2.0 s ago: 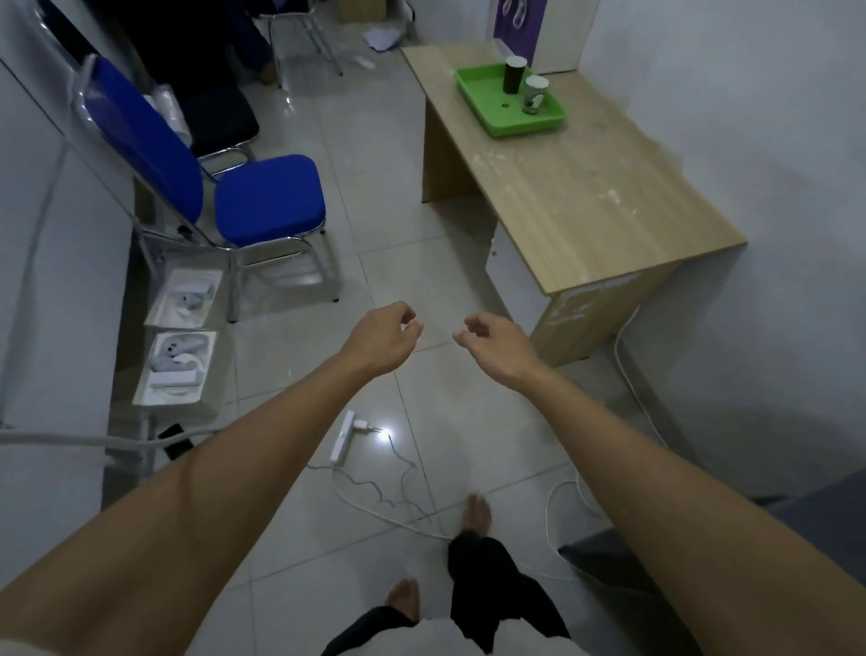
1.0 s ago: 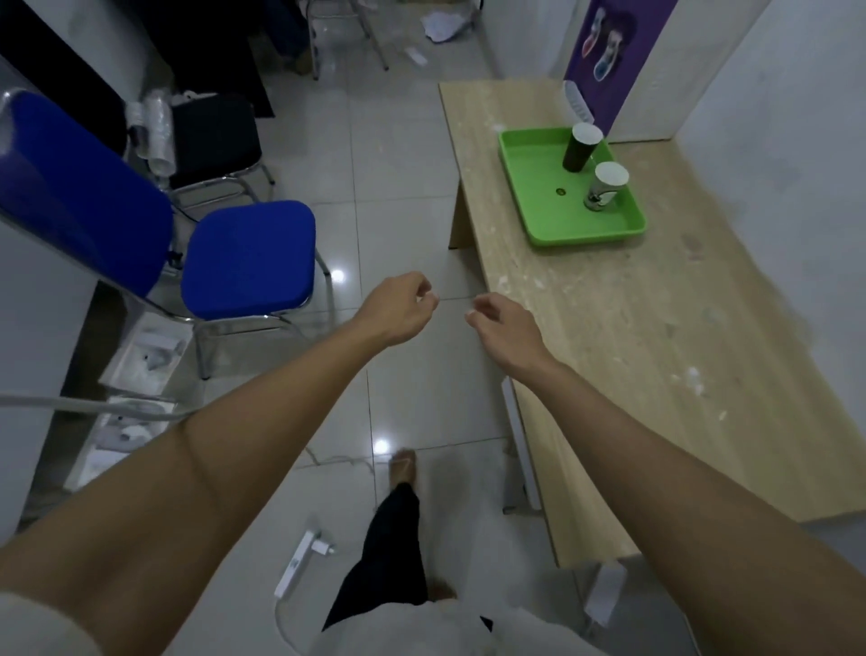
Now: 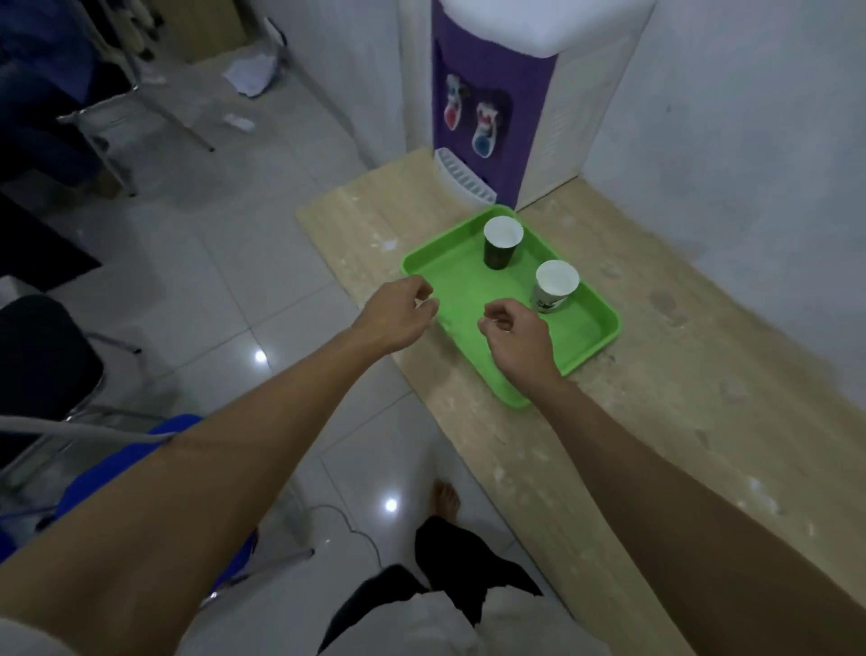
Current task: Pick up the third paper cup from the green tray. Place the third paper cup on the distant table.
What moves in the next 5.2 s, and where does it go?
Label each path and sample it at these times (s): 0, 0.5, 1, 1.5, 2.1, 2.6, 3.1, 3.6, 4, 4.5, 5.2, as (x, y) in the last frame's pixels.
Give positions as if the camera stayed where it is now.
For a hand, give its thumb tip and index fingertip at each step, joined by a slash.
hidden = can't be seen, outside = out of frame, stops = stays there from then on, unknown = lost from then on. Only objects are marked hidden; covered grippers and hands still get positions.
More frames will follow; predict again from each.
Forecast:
white patterned paper cup: (552, 285) (552, 285) (553, 287) (552, 293) (581, 270) (675, 249) (814, 269) outside outside outside hidden
left hand: (435, 298)/(426, 290) (509, 283)/(516, 266) (553, 292)/(552, 260) (550, 296)/(560, 265) (577, 276)/(590, 241) (674, 262)/(687, 218) (848, 298)/(863, 232) outside outside unknown
right hand: (482, 323)/(486, 312) (558, 313)/(565, 303) (543, 311)/(569, 293) (542, 313)/(565, 297) (553, 283)/(596, 269) (618, 276)/(671, 259) (741, 302)/(766, 288) outside outside outside unknown

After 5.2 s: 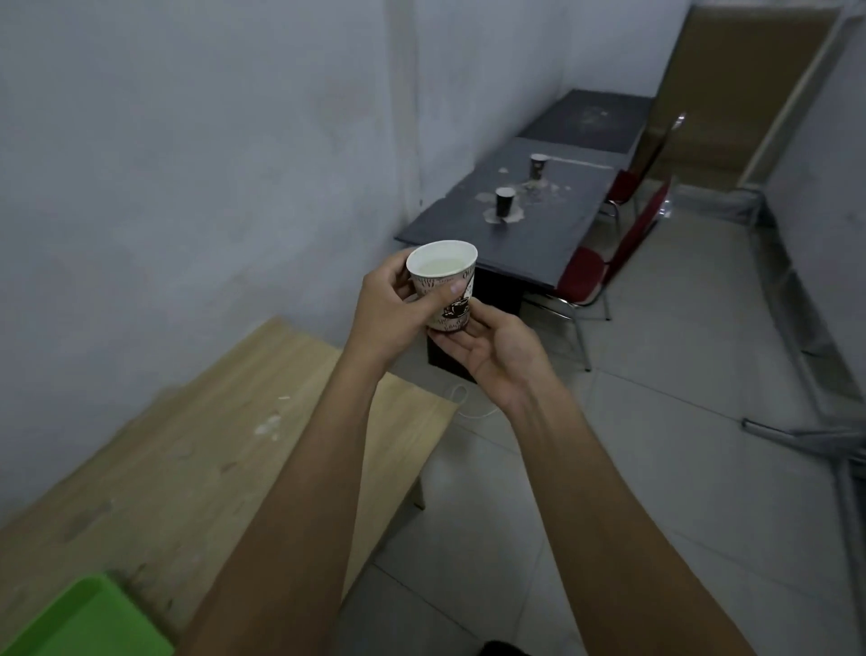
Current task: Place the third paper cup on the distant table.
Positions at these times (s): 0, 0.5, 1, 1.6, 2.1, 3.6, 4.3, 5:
white patterned paper cup: (442, 283) (605, 250) (737, 184) (800, 120) (858, 98) (858, 52) (834, 36) (776, 30)
left hand: (457, 287)/(437, 259) (619, 255)/(598, 229) (752, 191)/(726, 166) (809, 128)/(789, 106) outside/(852, 88) outside/(854, 45) (843, 36)/(827, 31) (785, 29)/(771, 24)
right hand: (463, 304)/(443, 300) (615, 274)/(592, 271) (739, 208)/(712, 211) (798, 144)/(773, 147) (855, 122)/(835, 125) (855, 69)/(839, 74) (831, 49)/(821, 51) (775, 39)/(764, 43)

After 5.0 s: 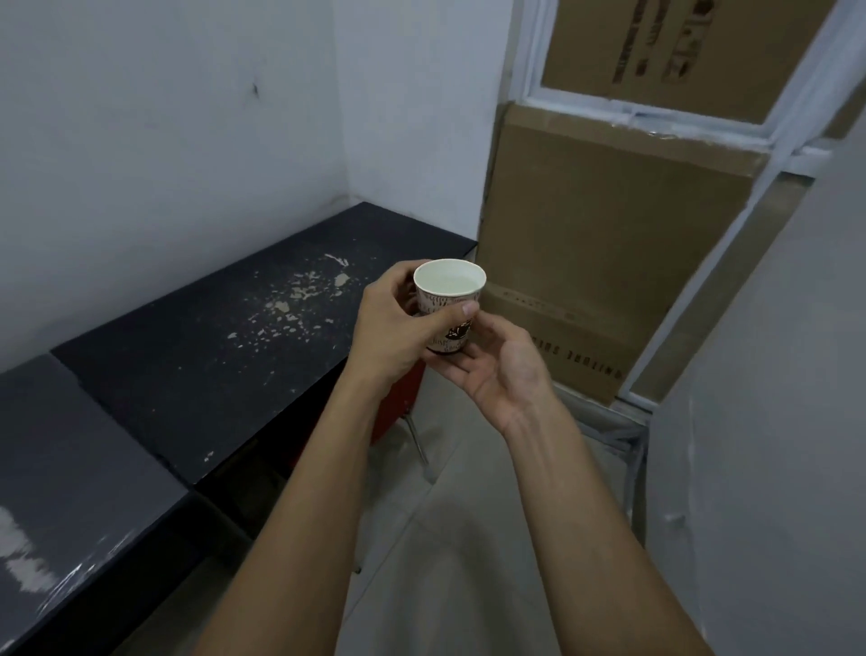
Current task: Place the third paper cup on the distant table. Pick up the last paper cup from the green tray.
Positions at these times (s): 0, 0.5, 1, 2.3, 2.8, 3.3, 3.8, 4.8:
white patterned paper cup: (448, 303) (382, 231) (343, 190) (229, 234) (221, 294) (218, 314) stops
left hand: (471, 309)/(441, 270) (401, 228)/(373, 207) (360, 183)/(330, 173) (246, 232)/(214, 223) (239, 285)/(211, 285) (236, 315)/(205, 308) (240, 320)/(231, 320) (209, 447)/(212, 471)
right hand: (469, 318)/(448, 313) (401, 241)/(383, 243) (358, 195)/(342, 200) (239, 255)/(231, 237) (233, 310)/(223, 297) (232, 327)/(221, 313) (259, 308)/(255, 305) (223, 418)/(195, 416)

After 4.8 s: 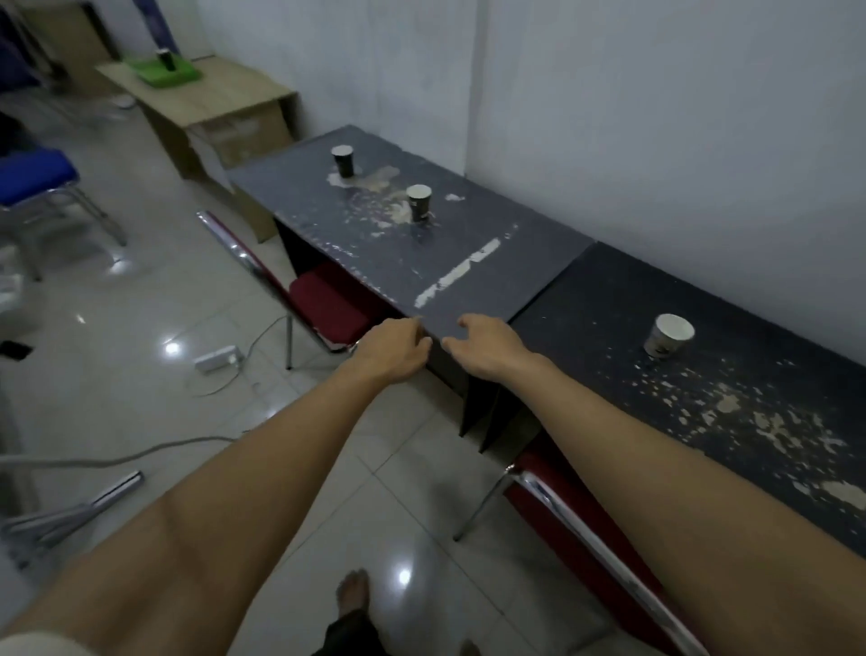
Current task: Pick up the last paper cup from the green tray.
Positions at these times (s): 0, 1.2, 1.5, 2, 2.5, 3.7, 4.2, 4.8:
left hand: (427, 336)/(413, 346) (66, 292)/(72, 304) (69, 241)/(77, 253) (67, 187)/(72, 198) (48, 148)/(54, 160) (96, 90)/(100, 99) (110, 67)/(113, 75) (131, 51)/(134, 56)
right hand: (443, 337)/(461, 321) (102, 288)/(117, 297) (95, 239)/(115, 253) (92, 194)/(106, 206) (76, 161)/(87, 173) (115, 91)/(118, 93) (125, 71)/(129, 77) (148, 56)/(149, 59)

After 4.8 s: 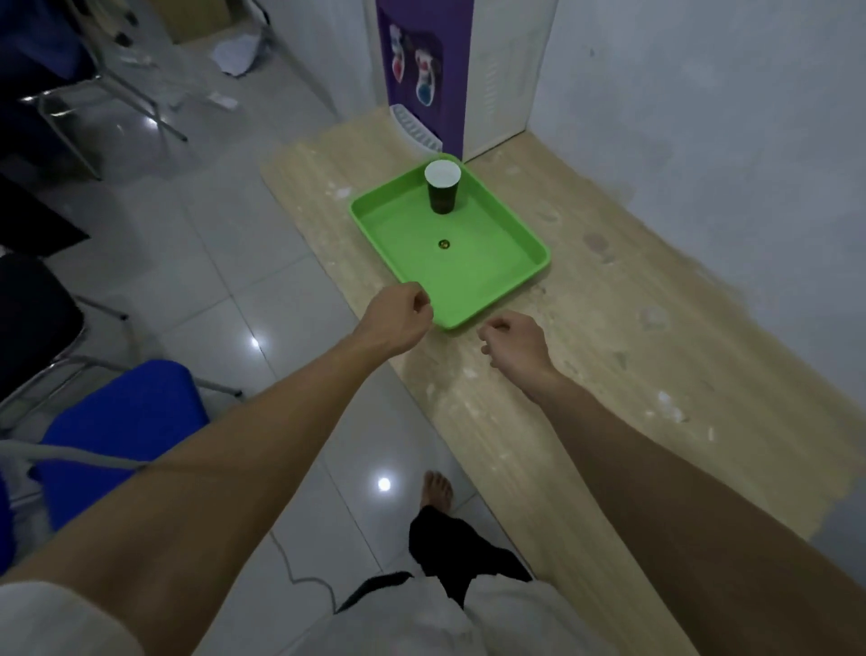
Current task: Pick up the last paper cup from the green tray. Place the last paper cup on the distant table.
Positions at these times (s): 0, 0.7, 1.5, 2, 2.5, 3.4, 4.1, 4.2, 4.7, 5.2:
dark brown paper cup: (442, 187) (442, 187) (444, 190) (447, 191) (461, 180) (596, 123) (825, 108) (863, 111) outside outside
left hand: (425, 305)/(421, 304) (408, 208)/(408, 194) (438, 191)/(441, 164) (443, 187)/(447, 162) (451, 176)/(459, 147) (574, 120)/(601, 70) (830, 109)/outside outside outside outside
right hand: (479, 330)/(478, 335) (458, 224)/(460, 223) (432, 209)/(455, 195) (452, 216)/(458, 199) (461, 197)/(459, 191) (592, 167)/(587, 155) (782, 158)/(757, 130) (813, 162)/(789, 134) outside outside

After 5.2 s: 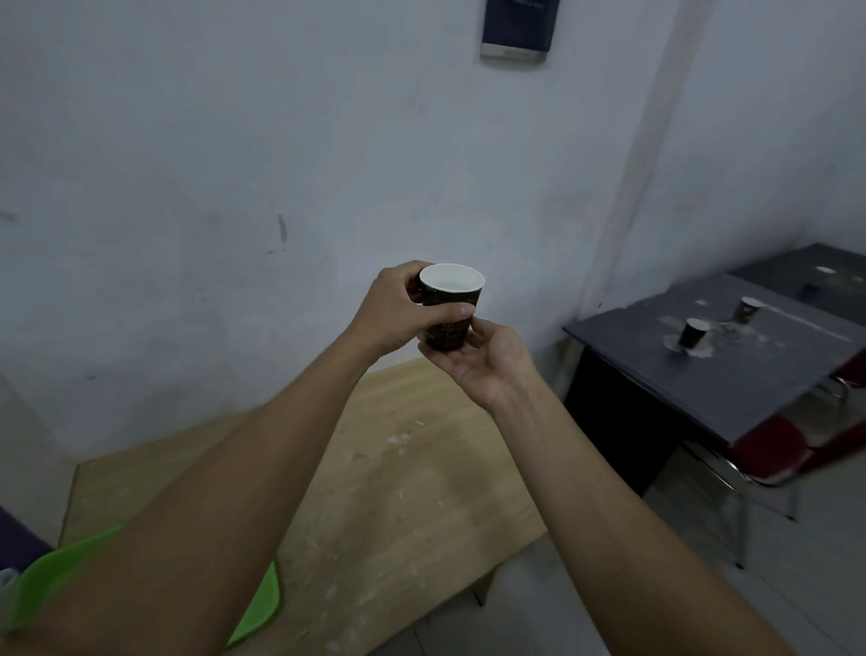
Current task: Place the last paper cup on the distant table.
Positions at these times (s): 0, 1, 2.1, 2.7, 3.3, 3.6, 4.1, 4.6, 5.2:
dark brown paper cup: (449, 304) (843, 344) outside outside outside outside outside outside outside
left hand: (468, 310)/(449, 280) outside/(846, 325) outside outside outside outside outside outside outside
right hand: (461, 326)/(439, 324) (854, 368)/(830, 358) outside outside outside outside outside outside outside

